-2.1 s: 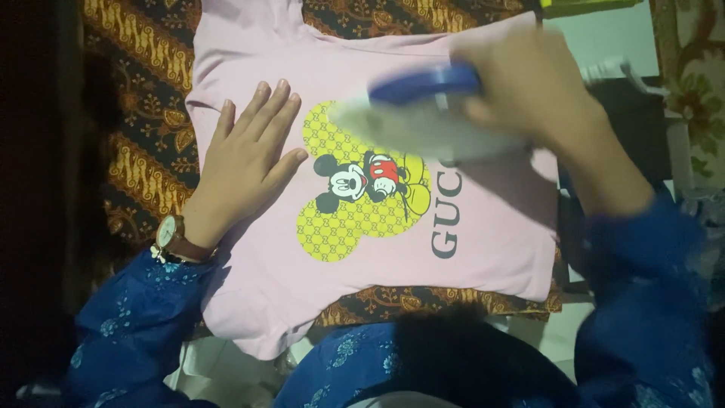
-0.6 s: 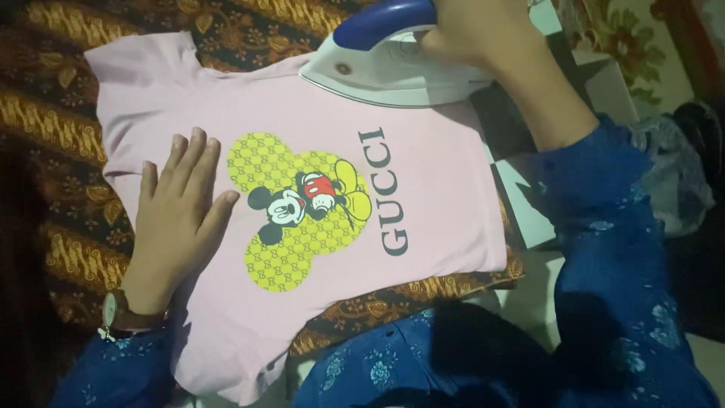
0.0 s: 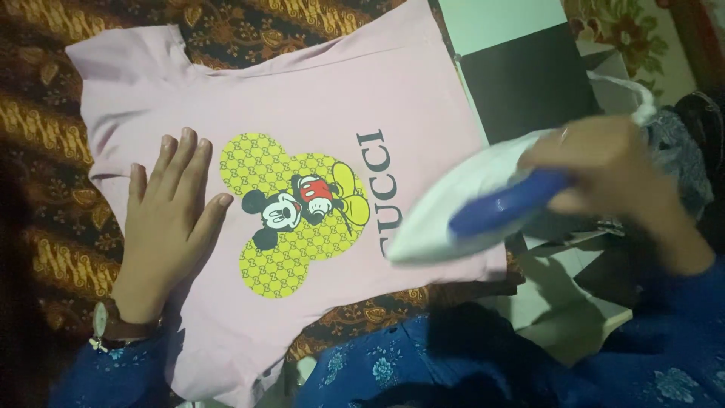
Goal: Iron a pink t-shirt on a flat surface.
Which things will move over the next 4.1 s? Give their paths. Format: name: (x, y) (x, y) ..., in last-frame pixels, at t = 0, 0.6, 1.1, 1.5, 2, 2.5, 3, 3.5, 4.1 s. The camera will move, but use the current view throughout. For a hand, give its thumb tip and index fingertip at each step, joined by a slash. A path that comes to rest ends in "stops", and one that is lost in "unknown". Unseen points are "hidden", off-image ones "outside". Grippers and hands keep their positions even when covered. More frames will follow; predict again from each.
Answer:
white and blue iron: (487, 202) (613, 44) (576, 50) stops
pink Mickey Mouse t-shirt: (300, 206) (300, 206) (300, 206) (299, 203) (292, 188) (316, 9) (310, 139) (345, 211) (325, 180)
left hand: (229, 196)/(204, 142) (232, 198)/(210, 145) (201, 190)/(172, 149) (131, 159)/(83, 135) (79, 92)/(94, 89) outside (186, 285)/(200, 261) (172, 341)/(190, 326) (189, 302)/(156, 256)
right hand: (530, 185)/(527, 165) (624, 69)/(619, 66) (557, 130)/(567, 118) (380, 75)/(361, 39) (416, 5)/outside unknown

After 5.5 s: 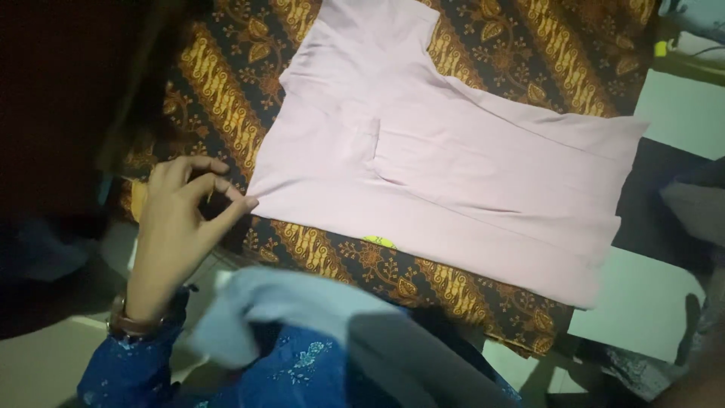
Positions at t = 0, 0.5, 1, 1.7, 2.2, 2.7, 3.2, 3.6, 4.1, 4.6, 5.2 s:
white and blue iron: (699, 202) (693, 182) (355, 209) (322, 232) (303, 225) (352, 166) (392, 254) (418, 251) (514, 269) (632, 286) (544, 272)
left hand: (251, 205)/(234, 197) (282, 175)/(279, 129) (310, 131)/(300, 109) (298, 121)/(293, 109) (299, 122)/(298, 107) (303, 62)/(308, 78) (318, 126)/(310, 108) (318, 129)/(317, 102) (382, 197)/(413, 135) (399, 205)/(429, 135) (385, 176)/(405, 118)

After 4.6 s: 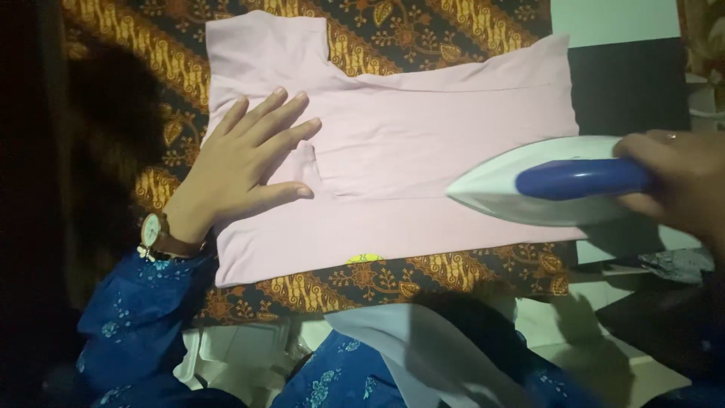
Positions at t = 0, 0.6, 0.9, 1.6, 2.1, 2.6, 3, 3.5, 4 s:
white and blue iron: (555, 184) (457, 201) (503, 169) (416, 147) (380, 145) (323, 137) (293, 127) (478, 82) (522, 72)
left hand: (313, 196)/(315, 122) (294, 175)/(292, 116) (279, 149)/(262, 93) (244, 129)/(223, 91) (216, 113)/(204, 85) (193, 100)/(170, 69) (189, 100)/(171, 69) (288, 159)/(286, 102) (293, 156)/(294, 98)
right hand: (604, 194)/(611, 168) (498, 199)/(500, 177) (554, 175)/(560, 139) (435, 143)/(437, 109) (393, 134)/(395, 100) (329, 121)/(332, 89) (301, 112)/(305, 81) (510, 74)/(523, 33) (564, 62)/(580, 31)

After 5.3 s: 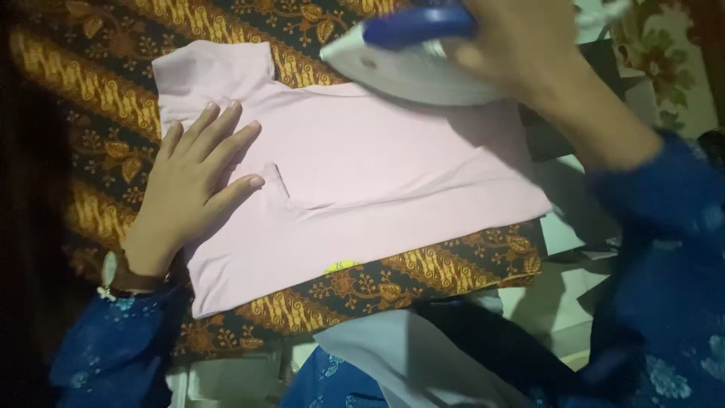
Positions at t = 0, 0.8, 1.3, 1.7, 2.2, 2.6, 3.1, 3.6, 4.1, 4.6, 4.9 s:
white and blue iron: (421, 57) (464, 194) (480, 182) (435, 196) (460, 190) (416, 207) (429, 209) (306, 254) (354, 250) (310, 252) (521, 178)
left hand: (264, 183)/(255, 127) (263, 182)/(255, 126) (261, 185)/(251, 127) (262, 185)/(252, 128) (257, 187)/(246, 129) (256, 186)/(246, 127) (252, 189)/(243, 129) (239, 196)/(233, 152) (233, 199)/(229, 163) (237, 200)/(231, 162) (243, 195)/(238, 154)
right hand: (454, 51)/(465, 26) (501, 201)/(508, 177) (529, 187)/(531, 160) (468, 203)/(477, 177) (510, 199)/(511, 172) (445, 219)/(454, 191) (478, 215)/(479, 192) (322, 250)/(329, 233) (385, 240)/(393, 222) (339, 241)/(335, 222) (579, 181)/(590, 163)

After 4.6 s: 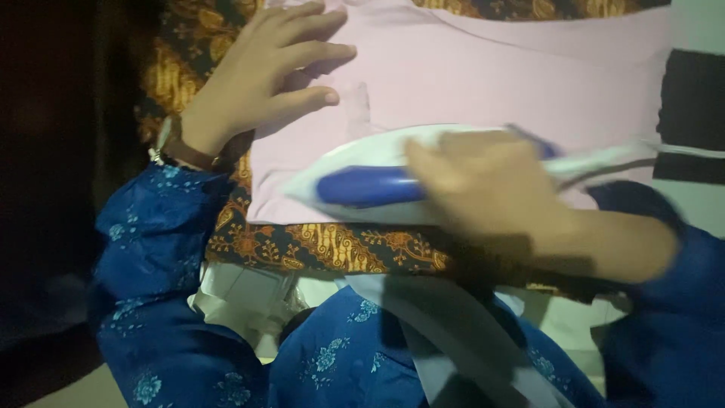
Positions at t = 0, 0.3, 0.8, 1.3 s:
white and blue iron: (391, 179) (614, 178) (502, 169) (588, 176)
left hand: (332, 102)/(339, 57) (340, 97)/(349, 50) (343, 101)/(360, 48) (350, 102)/(365, 54)
right hand: (424, 178)/(428, 156) (682, 200)/(707, 184) (539, 179)/(563, 156) (634, 204)/(662, 176)

